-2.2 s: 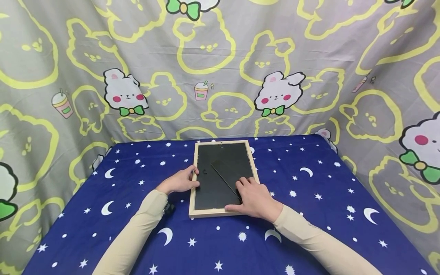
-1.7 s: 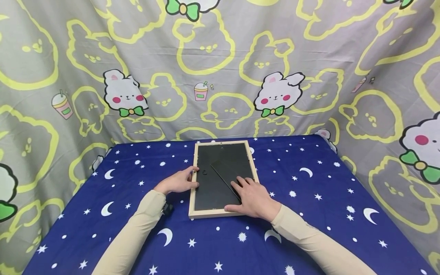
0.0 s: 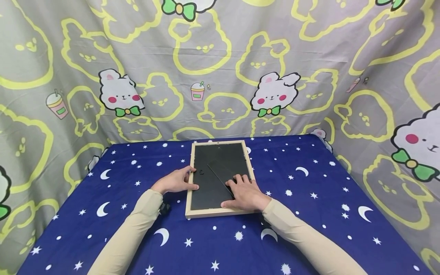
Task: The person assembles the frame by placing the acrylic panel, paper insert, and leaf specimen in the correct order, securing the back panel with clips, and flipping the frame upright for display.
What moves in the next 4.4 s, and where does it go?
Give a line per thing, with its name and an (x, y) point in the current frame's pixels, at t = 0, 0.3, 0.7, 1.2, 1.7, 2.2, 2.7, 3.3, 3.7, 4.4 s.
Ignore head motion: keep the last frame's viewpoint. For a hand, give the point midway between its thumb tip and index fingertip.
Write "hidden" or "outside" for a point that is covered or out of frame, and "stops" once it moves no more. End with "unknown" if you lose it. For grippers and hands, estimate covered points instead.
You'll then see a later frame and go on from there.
left hand: (196, 180) (196, 180) (197, 180) (196, 177) (191, 168) (190, 166) (192, 170) stops
right hand: (224, 196) (224, 196) (224, 195) (224, 192) (239, 167) (249, 162) (249, 167) (247, 171) stops

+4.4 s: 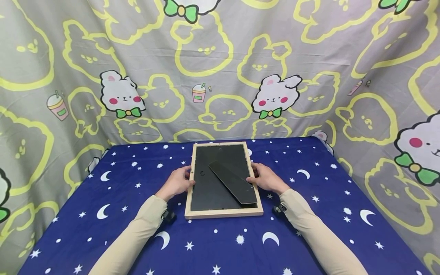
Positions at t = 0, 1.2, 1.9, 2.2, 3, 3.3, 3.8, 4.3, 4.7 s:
wooden picture frame with leaves: (222, 177) (222, 156) (221, 148) (221, 145) stops
left hand: (193, 175) (190, 159) (189, 154) (189, 153) stops
right hand: (248, 173) (252, 153) (254, 148) (254, 148) (256, 148) stops

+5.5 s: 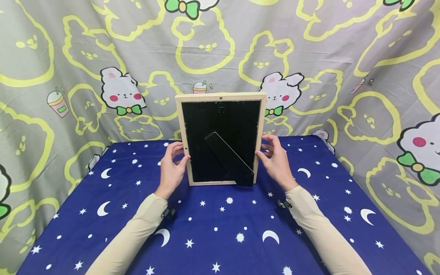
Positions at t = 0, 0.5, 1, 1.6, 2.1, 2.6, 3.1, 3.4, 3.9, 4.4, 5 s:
right hand: (260, 145) (261, 146) (260, 144) (246, 159) (245, 164) (245, 163) (244, 166) (242, 169) (240, 177) (239, 179) (236, 183)

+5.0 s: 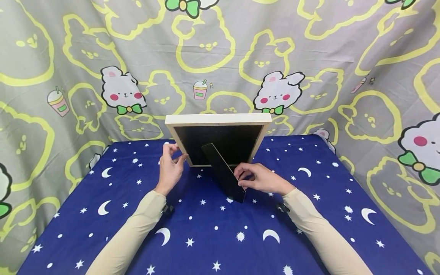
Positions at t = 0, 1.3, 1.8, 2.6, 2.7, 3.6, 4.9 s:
left hand: (181, 154) (182, 150) (168, 137) (167, 126) (167, 126) (172, 133) (213, 160)
right hand: (237, 182) (238, 177) (256, 151) (271, 123) (270, 123) (265, 113) (255, 103)

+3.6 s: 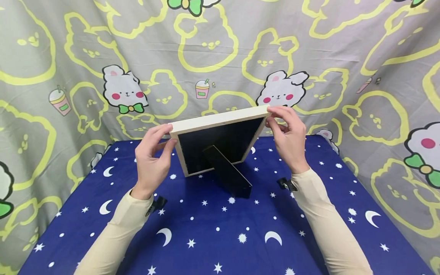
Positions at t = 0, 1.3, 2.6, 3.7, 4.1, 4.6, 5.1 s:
wooden picture frame with leaves: (218, 144) (226, 144) (219, 149) (220, 153) (221, 159) (227, 162) (226, 161)
left hand: (174, 134) (215, 163) (230, 128) (233, 127) (234, 124) (245, 126) (221, 112)
right hand: (269, 113) (258, 104) (217, 159) (219, 160) (238, 157) (256, 154) (254, 157)

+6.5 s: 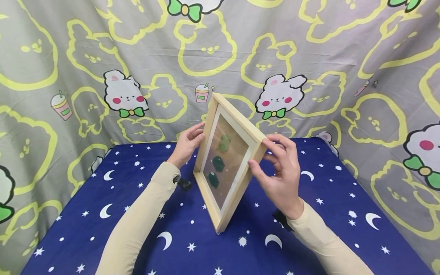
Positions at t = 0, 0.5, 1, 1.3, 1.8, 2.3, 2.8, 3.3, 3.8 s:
wooden picture frame with leaves: (224, 160) (228, 152) (229, 148) (231, 149) (231, 148) (231, 149) (226, 141) (223, 137) (224, 137)
left hand: (204, 128) (195, 128) (191, 134) (193, 135) (193, 131) (194, 133) (188, 129) stops
right hand: (257, 150) (274, 120) (275, 107) (276, 111) (272, 135) (267, 156) (263, 144) (258, 138) (259, 138)

